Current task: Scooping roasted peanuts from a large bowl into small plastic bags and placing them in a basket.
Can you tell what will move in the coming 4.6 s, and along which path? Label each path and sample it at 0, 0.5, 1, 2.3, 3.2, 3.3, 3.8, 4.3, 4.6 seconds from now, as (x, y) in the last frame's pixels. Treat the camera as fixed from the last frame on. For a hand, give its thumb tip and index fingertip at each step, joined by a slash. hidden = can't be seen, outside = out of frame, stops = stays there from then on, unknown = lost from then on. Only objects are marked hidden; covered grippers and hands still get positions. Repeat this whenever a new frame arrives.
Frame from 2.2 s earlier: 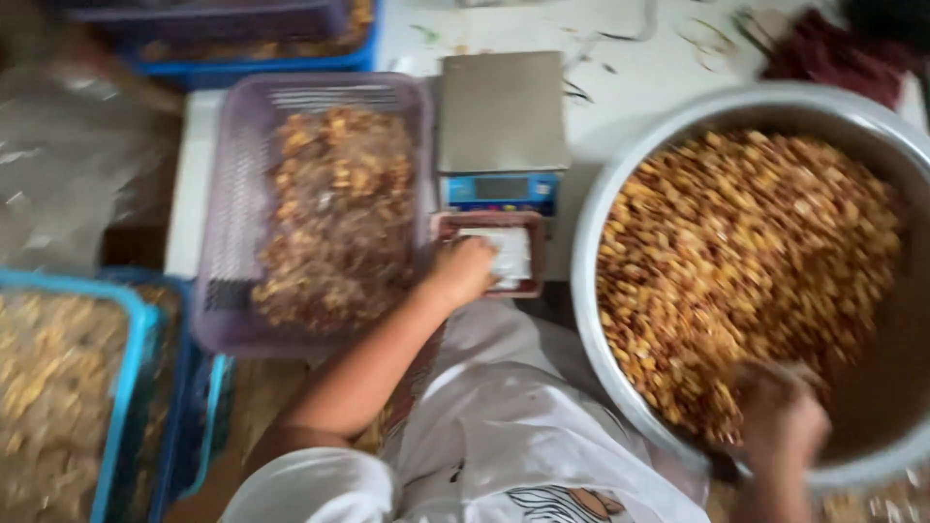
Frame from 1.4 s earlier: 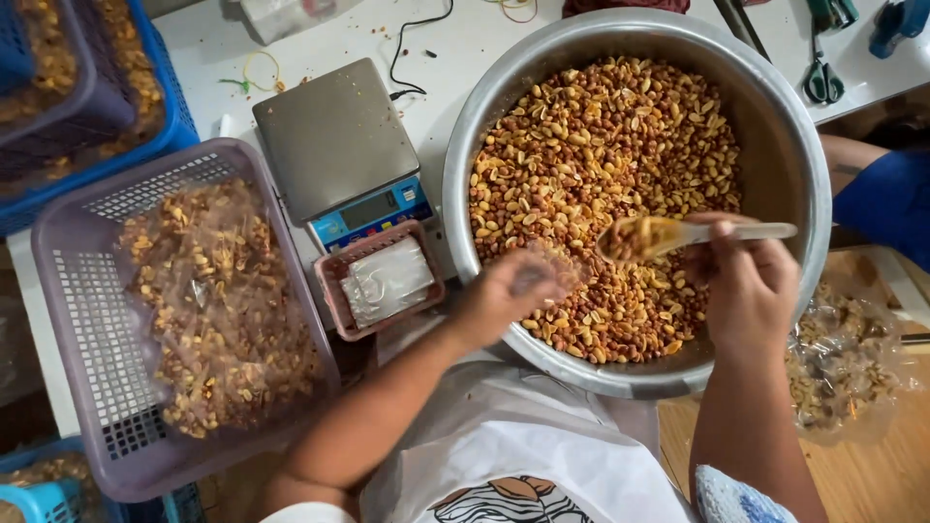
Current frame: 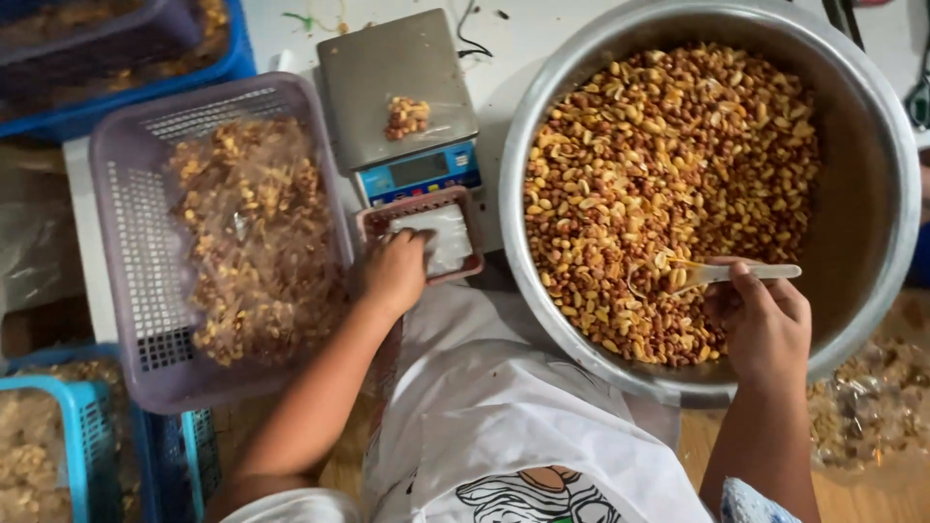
white plastic spoon: (709, 273) (747, 223) (761, 254) (761, 254) (750, 270) (759, 271) (763, 264) (767, 266) (752, 283)
small clear plastic bag: (408, 118) (408, 118) (408, 118) (630, 282) (396, 114) stops
small clear plastic bag: hidden (583, 252) (579, 207) (387, 87) (451, 83) (495, 112) (629, 291) (623, 285) (439, 126)
left hand: (428, 252)/(431, 239) (595, 274)/(585, 273) (566, 208)/(584, 191) (629, 321)/(658, 256) (463, 93)/(444, 61) (493, 109)/(481, 71) (630, 324)/(656, 279) (617, 288)/(635, 278) (462, 140)/(466, 136)
right hand: (738, 265)/(717, 264) (792, 222)/(764, 218) (791, 270)/(774, 261) (806, 277)/(781, 255) (788, 269)/(764, 262) (796, 271)/(772, 263) (808, 266)/(783, 258) (808, 272)/(787, 257) (789, 283)/(771, 274)

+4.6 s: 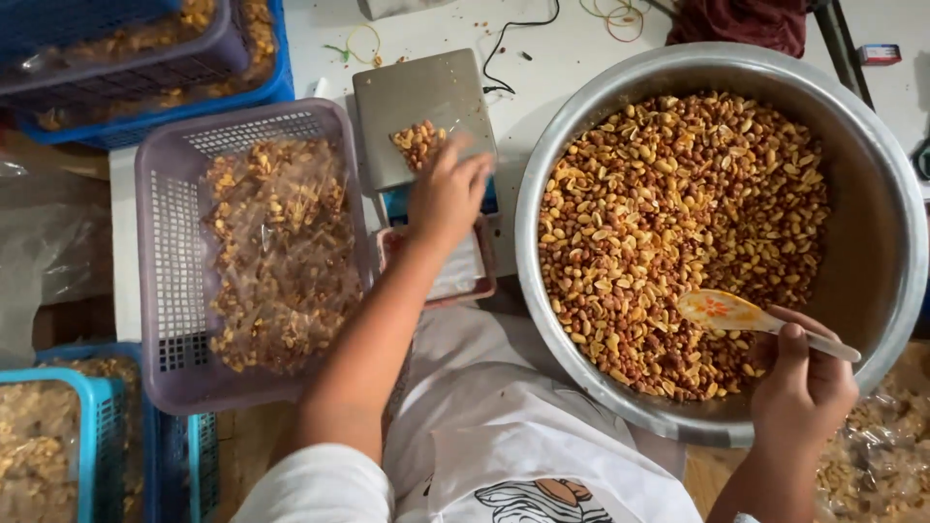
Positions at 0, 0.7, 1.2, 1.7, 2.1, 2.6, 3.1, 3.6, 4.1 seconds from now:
white plastic spoon: (759, 320) (731, 300) (752, 344) (700, 315) (752, 292) (819, 326) (703, 329) (723, 299) (755, 282)
small clear plastic bag: (418, 142) (211, 199) hidden hidden hidden hidden hidden hidden hidden
small clear plastic bag: (462, 153) (238, 201) hidden hidden hidden hidden hidden hidden hidden
small clear plastic bag: hidden hidden hidden (453, 226) (636, 308) (603, 256) (438, 167) stops
small clear plastic bag: hidden hidden hidden hidden hidden hidden hidden (450, 228) (635, 302)
left hand: (482, 166)/(486, 164) (255, 197)/(245, 189) (445, 276)/(447, 274) (454, 216)/(466, 219) (645, 334)/(640, 315) (591, 240)/(608, 244) (453, 271)/(447, 253) (450, 230)/(467, 227) (636, 324)/(633, 311)
right hand: (795, 322)/(778, 312) (782, 298)/(767, 291) (752, 344)/(764, 333) (731, 309)/(711, 306) (787, 312)/(763, 304) (858, 348)/(831, 329) (722, 320)/(703, 328) (758, 294)/(734, 288) (797, 307)/(772, 294)

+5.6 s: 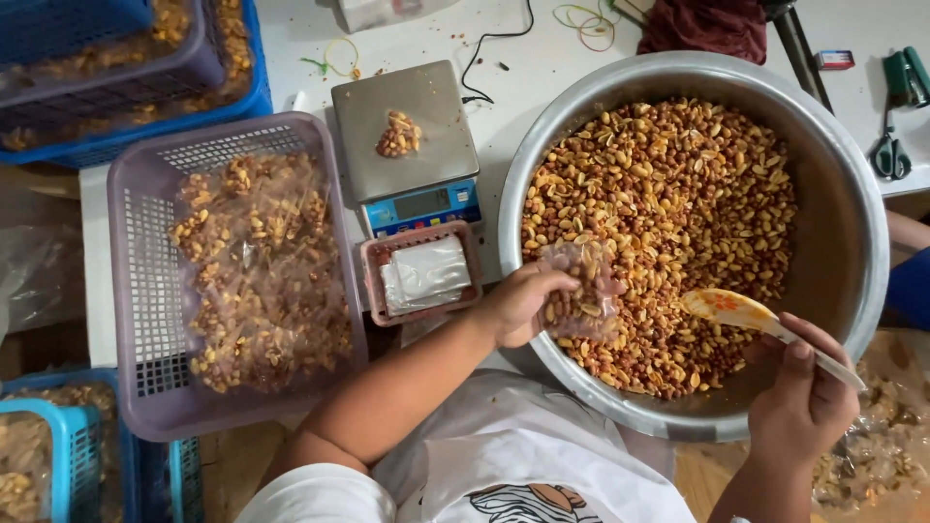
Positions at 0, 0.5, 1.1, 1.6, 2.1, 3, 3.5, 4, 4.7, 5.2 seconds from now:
white plastic spoon: (763, 323) (685, 330) (689, 325) (685, 313) (765, 313) (741, 281) (732, 278) (785, 303) (751, 301) (778, 321)
small clear plastic bag: (580, 291) (563, 305) (397, 135) (390, 166) (390, 166) (390, 166) (390, 166) (390, 166) (491, 235) (584, 304)
small clear plastic bag: (400, 134) (400, 134) (341, 192) (296, 236) hidden hidden hidden hidden hidden hidden
small clear plastic bag: hidden hidden hidden hidden hidden (607, 310) (626, 303) (444, 126) (391, 117) (391, 117)
left hand: (576, 280)/(592, 272) (571, 285)/(593, 281) (447, 164)/(417, 117) (305, 233)/(320, 228) (424, 295)/(431, 265) (621, 327)/(622, 326) (620, 332)/(629, 293) (466, 122)/(469, 123) (472, 205)/(492, 210) (584, 303)/(609, 268)
right hand: (805, 339)/(788, 321) (715, 331)/(700, 321) (718, 323)/(701, 317) (712, 307)/(698, 301) (767, 320)/(767, 320) (771, 278)/(743, 273) (773, 274)/(744, 266) (823, 306)/(804, 298) (791, 304)/(767, 296) (819, 327)/(796, 314)

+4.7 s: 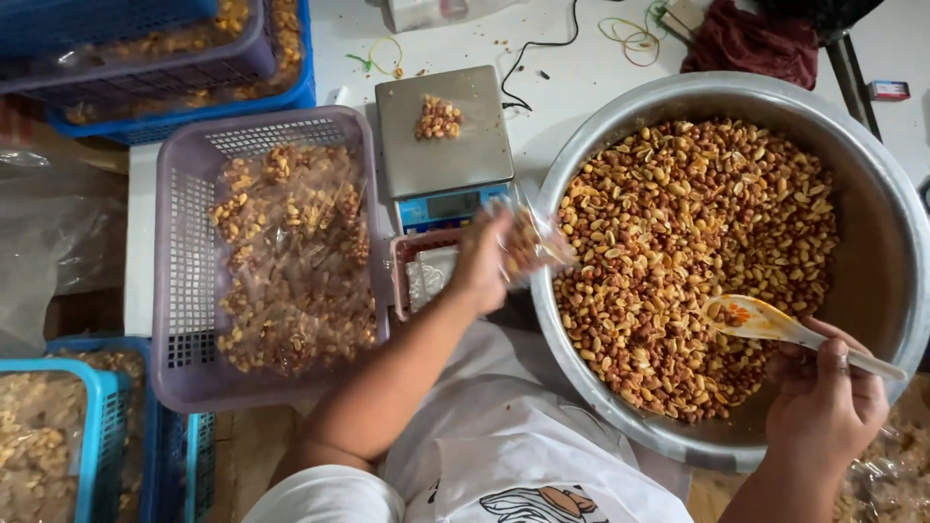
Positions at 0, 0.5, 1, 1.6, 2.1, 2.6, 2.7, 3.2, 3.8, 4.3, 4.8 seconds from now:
white plastic spoon: (792, 331) (819, 354) (824, 355) (820, 356) (822, 362) (811, 361) (810, 363) (806, 364) (789, 352) (790, 345) (806, 336)
small clear plastic bag: (529, 241) (618, 318) (624, 322) (490, 197) (436, 146) (436, 146) (436, 146) (436, 146) (470, 145) (646, 345) (654, 340)
small clear plastic bag: (439, 118) (439, 118) (439, 118) (439, 118) (540, 162) (626, 324) (626, 327) (591, 274) (429, 117) stops
left hand: (514, 210)/(533, 217) (618, 317)/(646, 285) (624, 310)/(638, 294) (504, 189)/(513, 184) (539, 156)/(526, 121) (625, 318)/(644, 292) (622, 322)/(656, 292) (594, 238)/(608, 247) (470, 132)/(474, 128) (647, 378)/(679, 341) (662, 373)/(686, 331)
right hand: (835, 337)/(810, 327) (863, 364)/(838, 349) (871, 368)/(844, 351) (864, 367)/(845, 352) (869, 378)/(847, 359) (855, 373)/(832, 356) (855, 375)/(832, 358) (849, 372)/(825, 356) (833, 359)/(805, 346) (836, 349)/(809, 334) (855, 344)/(831, 328)

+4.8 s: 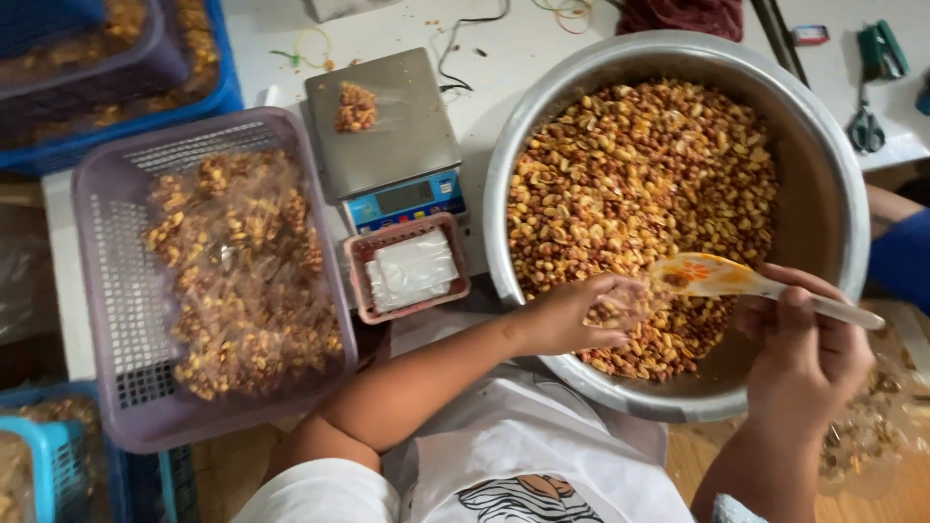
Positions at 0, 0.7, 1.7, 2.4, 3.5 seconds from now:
white plastic spoon: (756, 285) (767, 306) (749, 288) (751, 298) (720, 274)
small clear plastic bag: (616, 308) (403, 110) (362, 139) (362, 139) (248, 216)
small clear plastic bag: (357, 108) hidden (621, 301) (380, 130) (259, 219)
left hand: (626, 339)/(645, 295) (427, 125)/(406, 88) (613, 342)/(636, 271) (412, 162)/(409, 145) (265, 222)/(264, 223)
right hand: (800, 287)/(778, 274) (816, 309)/(796, 293) (786, 302)/(771, 282) (799, 309)/(777, 291) (777, 281)/(755, 265)

